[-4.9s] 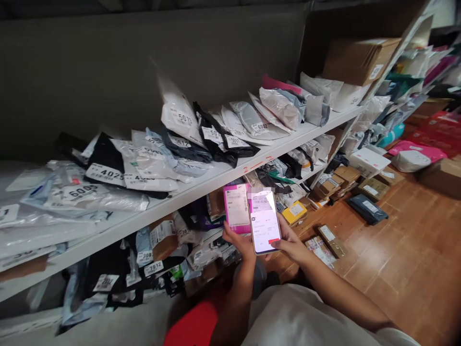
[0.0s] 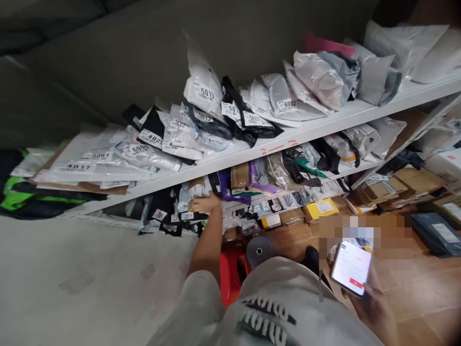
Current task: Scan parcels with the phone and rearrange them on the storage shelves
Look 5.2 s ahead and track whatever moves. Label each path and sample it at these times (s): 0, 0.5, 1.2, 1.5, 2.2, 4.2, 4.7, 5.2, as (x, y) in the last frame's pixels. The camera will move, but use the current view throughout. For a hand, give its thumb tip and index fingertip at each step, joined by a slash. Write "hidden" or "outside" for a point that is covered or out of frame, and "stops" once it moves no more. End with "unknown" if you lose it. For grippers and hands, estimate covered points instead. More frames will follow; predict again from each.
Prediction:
smartphone: (352, 263) (335, 244) (261, 241) (245, 240) (247, 244) hidden (293, 211) (296, 213)
long brown cardboard box with white label: (199, 192) (198, 198) (240, 208) (243, 200) (244, 200) (263, 213) (265, 215) (245, 208)
left hand: (211, 191)/(197, 197) (205, 210)/(188, 207) (228, 222)/(224, 208) (236, 215)/(225, 199) (237, 214)/(226, 199) (257, 234)/(245, 212) (256, 221)/(249, 215) (232, 222)/(234, 215)
right hand: (360, 280)/(359, 256) (339, 268)/(338, 235) (269, 253)/(264, 224) (255, 247)/(251, 220) (257, 256)/(252, 225) unknown

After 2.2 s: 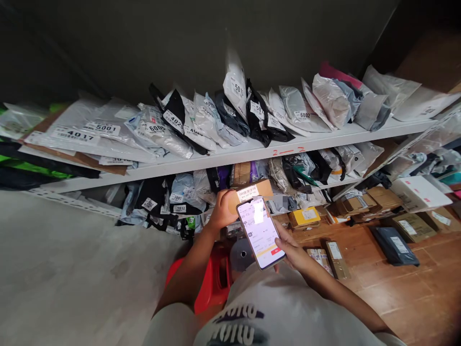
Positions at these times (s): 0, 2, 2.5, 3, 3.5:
smartphone: (261, 232) hidden (298, 208) (300, 210) (294, 214)
long brown cardboard box with white label: (250, 195) (269, 208) (270, 210) (250, 202) (244, 205)
left hand: (242, 208)/(235, 191) (264, 226)/(252, 205) (262, 215)/(253, 210) (239, 214)/(239, 208) (230, 209)/(222, 201)

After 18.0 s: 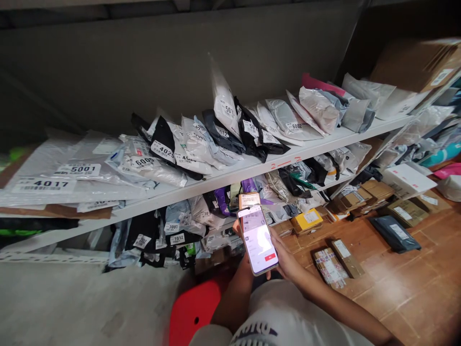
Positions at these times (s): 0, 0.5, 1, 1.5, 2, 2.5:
smartphone: (258, 240) (257, 222) (267, 225) (277, 228) (279, 226) (317, 222)
small taped brown box with white label: hidden hidden hidden (253, 221) (250, 224) (267, 221)
right hand: (268, 236)/(259, 221) (266, 218)/(258, 213) (269, 241)/(271, 211) (279, 230)/(278, 220) (282, 247)/(283, 216) (316, 241)/(323, 217)

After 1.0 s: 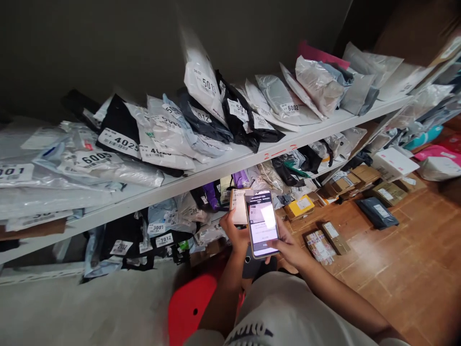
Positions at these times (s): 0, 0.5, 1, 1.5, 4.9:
smartphone: (262, 224) (273, 226) (276, 224) (316, 217) outside
small taped brown box with white label: hidden (246, 218) (244, 221) (262, 218) hidden
right hand: (265, 242)/(266, 208) (276, 229)/(274, 216) (280, 248)/(279, 212) (317, 238)/(321, 211) outside

